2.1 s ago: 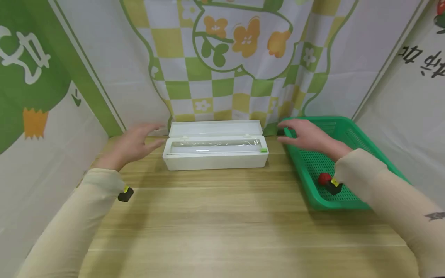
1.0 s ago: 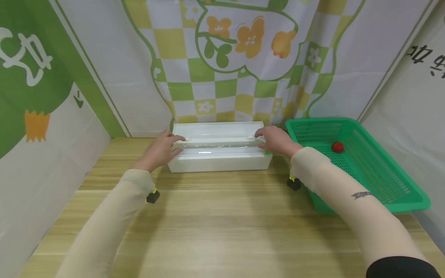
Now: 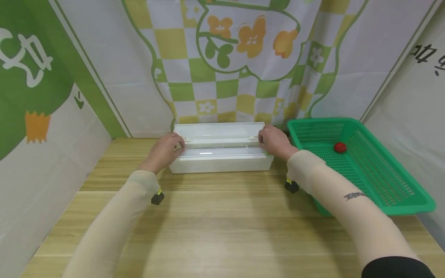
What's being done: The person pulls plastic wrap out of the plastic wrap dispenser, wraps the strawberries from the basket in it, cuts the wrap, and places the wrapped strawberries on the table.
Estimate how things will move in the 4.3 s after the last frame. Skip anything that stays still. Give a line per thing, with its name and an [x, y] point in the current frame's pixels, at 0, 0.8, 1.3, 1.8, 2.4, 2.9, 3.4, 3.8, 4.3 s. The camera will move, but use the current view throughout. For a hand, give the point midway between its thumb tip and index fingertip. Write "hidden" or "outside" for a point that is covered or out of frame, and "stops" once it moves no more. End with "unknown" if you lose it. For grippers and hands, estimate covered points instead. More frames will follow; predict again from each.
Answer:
clear plastic wrap sheet: [221, 146] [220, 147] [221, 147] [221, 148] [221, 148] [221, 147] [221, 144] [221, 141] [220, 133]
left hand: [179, 149] [179, 150] [178, 151] [178, 152] [178, 152] [178, 151] [176, 142] [174, 134] [168, 118]
right hand: [255, 143] [252, 145] [248, 144] [248, 145] [250, 146] [257, 144] [261, 132] [264, 127] [261, 117]

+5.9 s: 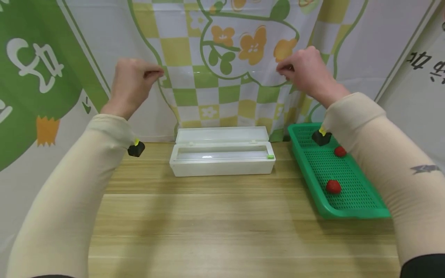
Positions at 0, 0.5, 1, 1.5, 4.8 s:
clear plastic wrap sheet: [222, 114] [222, 110] [222, 105] [222, 100] [224, 208]
left hand: [160, 74] [155, 63] [154, 52] [148, 44] [147, 267]
right hand: [271, 72] [272, 61] [277, 51] [281, 43] unknown

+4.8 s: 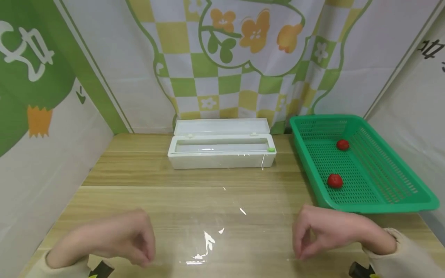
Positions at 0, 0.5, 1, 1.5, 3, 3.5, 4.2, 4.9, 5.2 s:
left hand: [144, 263] [153, 267] [157, 264] [161, 262] [162, 262] [164, 261] stops

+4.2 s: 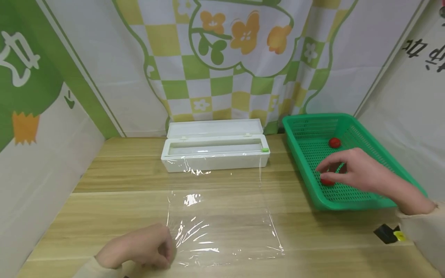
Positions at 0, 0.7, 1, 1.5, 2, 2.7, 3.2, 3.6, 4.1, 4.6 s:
red strawberry: [327, 179] [327, 179] [327, 179] [327, 178] [328, 179] [331, 172] [321, 159] [296, 169] [261, 195] [241, 213]
right hand: [310, 176] [314, 173] [313, 175] [314, 178] [314, 179] [317, 171] [308, 162] [283, 171] [249, 192] [233, 212]

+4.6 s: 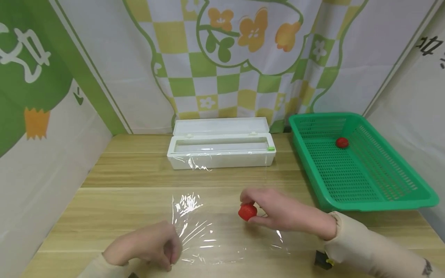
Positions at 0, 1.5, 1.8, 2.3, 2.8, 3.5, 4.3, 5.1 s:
red strawberry: [248, 212] [230, 236] stops
left hand: [166, 263] [165, 262] [166, 264] [179, 264] [177, 265] [180, 256] [181, 239] [180, 232]
right hand: [238, 211] [220, 235] [219, 234] [219, 234] [218, 233] [218, 236] [220, 239] [220, 234]

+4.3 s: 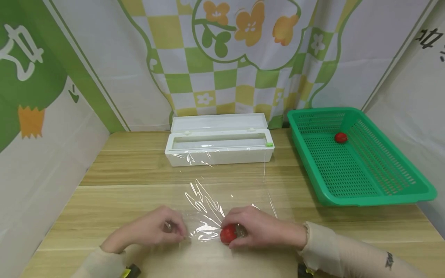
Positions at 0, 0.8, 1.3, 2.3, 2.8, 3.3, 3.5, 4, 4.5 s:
left hand: [180, 236] [179, 229] [169, 223] [216, 230] [225, 231] stops
right hand: [219, 236] [219, 231] [220, 230] [220, 224] [221, 222] [236, 227] [243, 231] [252, 230] [262, 223]

